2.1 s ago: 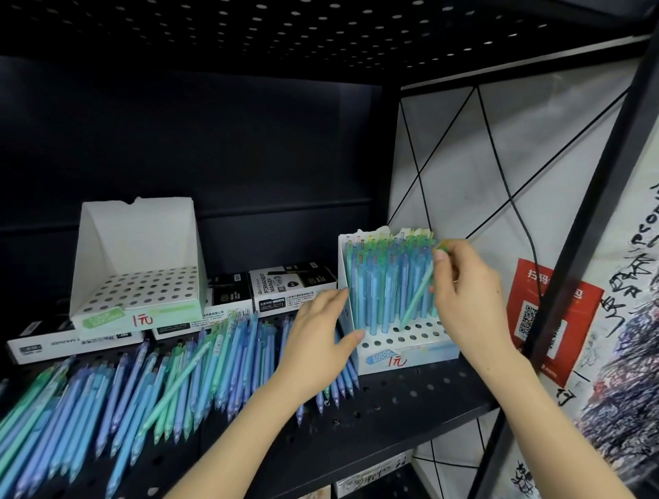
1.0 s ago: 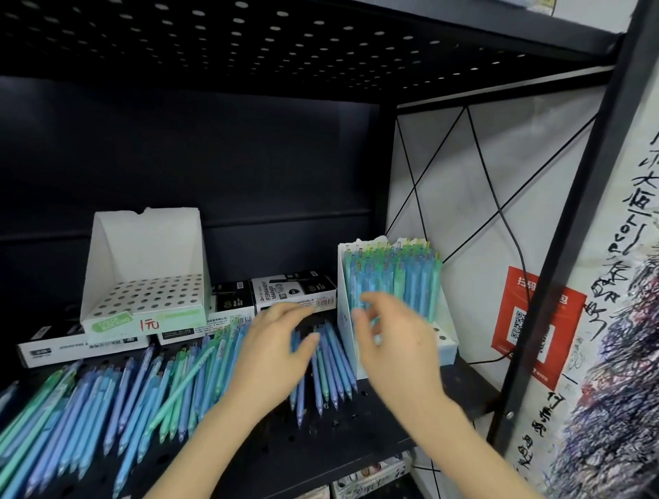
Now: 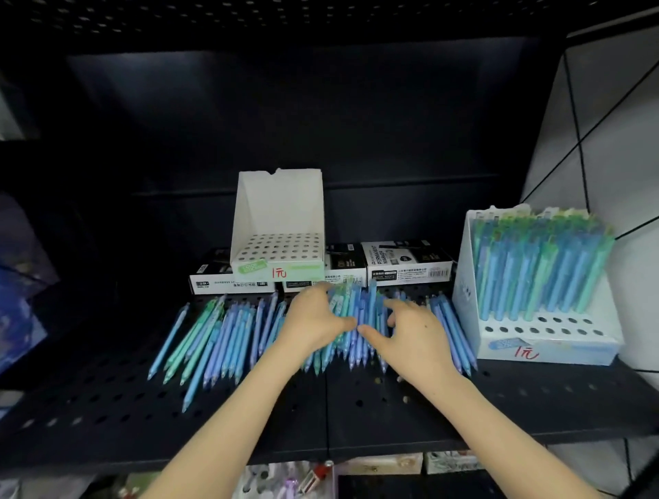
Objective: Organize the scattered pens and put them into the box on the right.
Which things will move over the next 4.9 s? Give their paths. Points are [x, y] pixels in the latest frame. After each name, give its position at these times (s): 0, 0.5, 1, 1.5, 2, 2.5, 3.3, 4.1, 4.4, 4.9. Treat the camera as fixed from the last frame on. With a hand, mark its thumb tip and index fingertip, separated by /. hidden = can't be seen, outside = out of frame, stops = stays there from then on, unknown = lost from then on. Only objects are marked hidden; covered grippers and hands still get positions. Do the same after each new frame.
green pen: [337, 301] [315, 358] [299, 375] [389, 340] [453, 333] [459, 326] [456, 327] [446, 332] [488, 338] outside
blue pen: hidden hidden [328, 279] [377, 269] [432, 257] [455, 248] [604, 272] [573, 283] stops
purple pen: hidden hidden [395, 324] [603, 254] [573, 272] [554, 284] stops
left hand: [356, 316]/[331, 278] [350, 302]/[349, 309] [334, 273]/[330, 285] [379, 223]/[396, 237] [445, 214]/[464, 226] [473, 222]/[488, 226] [454, 212]/[475, 228] [435, 213]/[457, 233] [480, 201]/[505, 231] [481, 254]/[466, 227]
right hand: [355, 317]/[378, 290] [360, 311]/[378, 282] [389, 288]/[390, 290] [629, 230]/[612, 232] [590, 243]/[584, 242] [559, 258]/[561, 262] [658, 210]/[646, 216] [586, 240]/[601, 231] [445, 319]/[436, 318] [617, 267]/[630, 264]

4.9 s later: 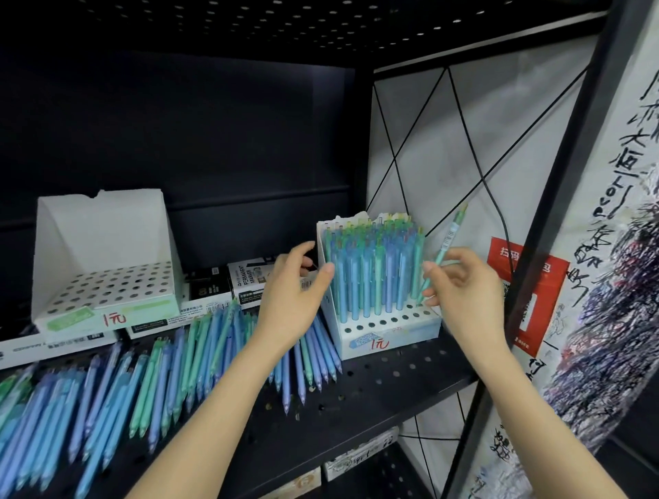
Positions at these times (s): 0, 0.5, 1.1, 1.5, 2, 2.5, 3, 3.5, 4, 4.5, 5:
green pen: [443, 252] [422, 270] [411, 269] stops
blue pen: hidden hidden hidden hidden hidden [247, 327] [261, 302] [380, 271] [445, 253] [432, 267] [430, 266]
green pen: hidden hidden hidden hidden [226, 336] [215, 320] [180, 308] [272, 256] [311, 246] stops
light blue pen: hidden hidden hidden hidden hidden hidden [175, 341] [273, 279] [315, 272] stops
light blue pen: hidden hidden hidden hidden hidden hidden hidden [252, 336] [300, 324] stops
left hand: [330, 263]/[316, 238] [336, 290]/[328, 244] [275, 290]/[277, 267] [243, 334]/[211, 309] [226, 352]/[208, 347] [208, 334]/[201, 357] [182, 323]/[199, 327] [272, 279]/[290, 277] [315, 269]/[332, 263] [316, 271]/[334, 269] [316, 271]/[333, 268]
right hand: [426, 259]/[433, 255] [407, 275]/[416, 280] [397, 277]/[401, 265] [241, 331]/[267, 317] [228, 348]/[238, 307] [250, 348]/[266, 324] [257, 322]/[266, 339] [357, 276]/[361, 268] [430, 256]/[433, 269] [421, 267]/[428, 281] [421, 273]/[426, 290]

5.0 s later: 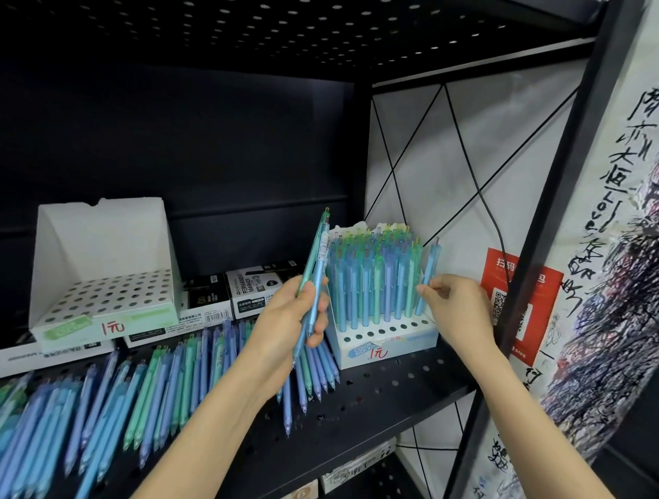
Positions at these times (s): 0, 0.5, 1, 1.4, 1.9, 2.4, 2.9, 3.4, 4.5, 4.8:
green pen: [313, 254] [324, 254] [303, 250] [296, 250] [310, 250] [305, 243] [294, 254] [320, 243] [378, 299] [374, 296]
light blue pen: [318, 278] [331, 277] [381, 262] [368, 284] [346, 304] stops
light blue pen: [302, 334] [306, 303] [309, 273] [303, 269] [309, 289] [357, 283] [368, 303] [359, 304] stops
left hand: [316, 280]/[333, 278] [326, 282]/[342, 284] [307, 278]/[319, 287] [299, 277]/[312, 284] [311, 278]/[326, 285] [305, 277]/[322, 282] [290, 279]/[313, 282] [300, 279]/[326, 285] [328, 320]/[329, 277] [324, 319]/[328, 278]
right hand: [419, 283]/[424, 300] [364, 261]/[365, 266] [382, 246]/[379, 257] [364, 274]/[366, 285] [339, 284]/[347, 274] [387, 234]/[378, 239] [378, 262]/[366, 248] [361, 273]/[361, 252] [383, 266]/[380, 265] [375, 280]/[375, 270]

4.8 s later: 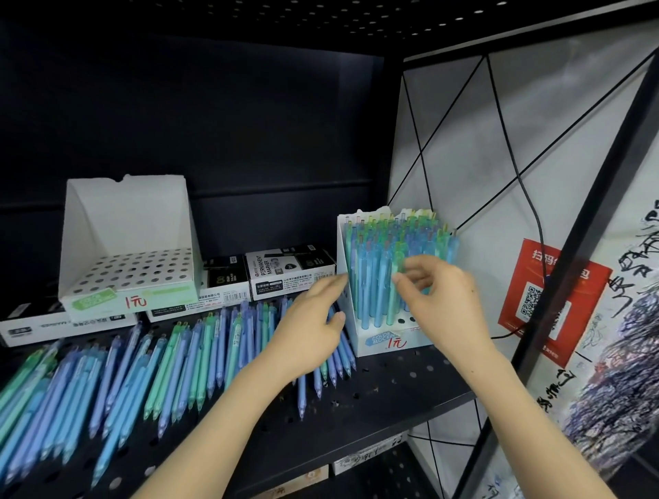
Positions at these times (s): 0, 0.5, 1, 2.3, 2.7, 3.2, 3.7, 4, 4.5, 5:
purple pen: hidden hidden hidden [374, 265] [427, 277] [405, 286] stops
purple pen: hidden hidden [254, 319] [290, 259] [330, 250] [338, 252] [371, 265] [446, 268] [420, 288] [420, 287]
green pen: hidden hidden [227, 374] [274, 316] [319, 311] [321, 317] [333, 317] [302, 295] [316, 291] [378, 284]
left hand: [342, 306]/[348, 264] [239, 328]/[229, 312] [259, 339]/[242, 301] [291, 271]/[300, 253] [331, 262]/[340, 245] [336, 265]/[349, 249] [361, 276]/[380, 263] [311, 239]/[327, 221] [329, 257]/[336, 256] [375, 293]/[369, 290]
right hand: [397, 268]/[397, 258] [278, 314]/[286, 296] [273, 330]/[280, 302] [379, 239]/[370, 245] [426, 264]/[425, 247] [404, 279]/[402, 267] [384, 227]/[379, 238] [462, 235]/[451, 236] [426, 263]/[426, 260] [387, 264]/[380, 268]

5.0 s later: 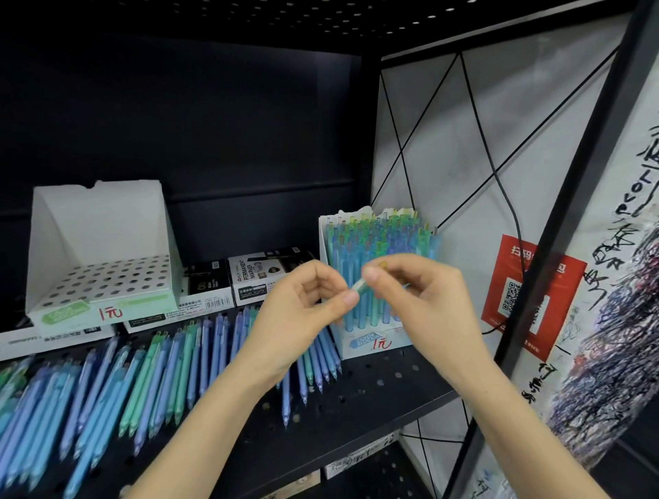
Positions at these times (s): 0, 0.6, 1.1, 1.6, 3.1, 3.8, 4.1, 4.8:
green pen: [357, 286] [425, 280] [414, 280] [414, 280] [414, 280] [414, 280] [414, 280] hidden
green pen: hidden hidden hidden hidden [205, 367] [434, 256] [434, 267] [426, 279]
blue pen: hidden hidden hidden hidden outside [253, 297] [302, 298] [320, 328]
mint green pen: hidden hidden hidden hidden outside [238, 264] [287, 262] [323, 264]
mint green pen: hidden hidden hidden hidden hidden [245, 279] [293, 272] [331, 264]
left hand: [356, 294]/[350, 291] [340, 300]/[325, 256] [320, 294]/[322, 259] [89, 366]/[74, 342] [3, 376]/outside [263, 251]/[281, 256] [310, 255]/[322, 260] [344, 272]/[355, 286]
right hand: [367, 265]/[359, 269] [437, 232]/[438, 232] [419, 257]/[426, 242] [203, 351]/[220, 318] [174, 333]/[183, 344] [442, 231]/[438, 233] [439, 248]/[437, 247] [347, 263]/[353, 264]

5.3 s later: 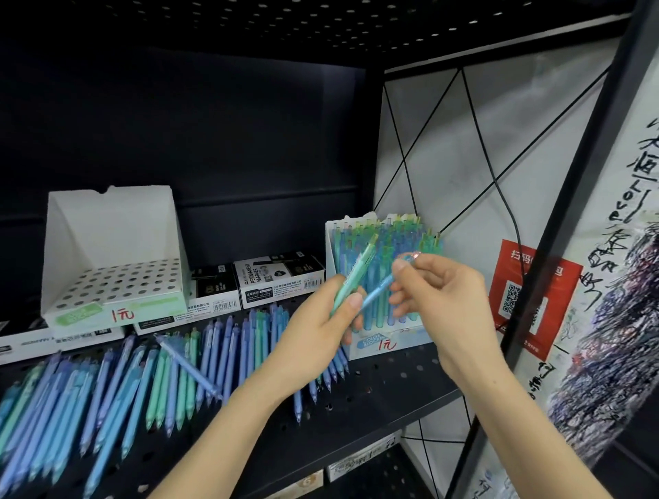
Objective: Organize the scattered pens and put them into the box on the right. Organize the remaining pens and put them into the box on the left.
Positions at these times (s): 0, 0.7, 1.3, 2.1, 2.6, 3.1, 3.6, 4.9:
empty white pen display box: [116, 262] [116, 262] [116, 262] [116, 262] [116, 262] [107, 264] outside outside
blue pen: [381, 287] [455, 280] [454, 279] [441, 281] [439, 285] hidden hidden hidden
mint green pen: [353, 276] [313, 274] [313, 273] [288, 278] [143, 297] outside outside outside
mint green pen: [358, 278] [319, 277] [319, 276] [296, 278] [156, 296] outside outside outside
left hand: [359, 292]/[365, 302] [323, 281]/[336, 288] [321, 282]/[336, 289] [302, 276]/[318, 282] [165, 286]/[190, 289] outside outside outside
right hand: [396, 259]/[394, 258] [477, 241]/[470, 236] [476, 238]/[468, 235] [451, 248]/[445, 256] [301, 246]/[303, 238] [182, 271]/[179, 288] [19, 322]/outside outside

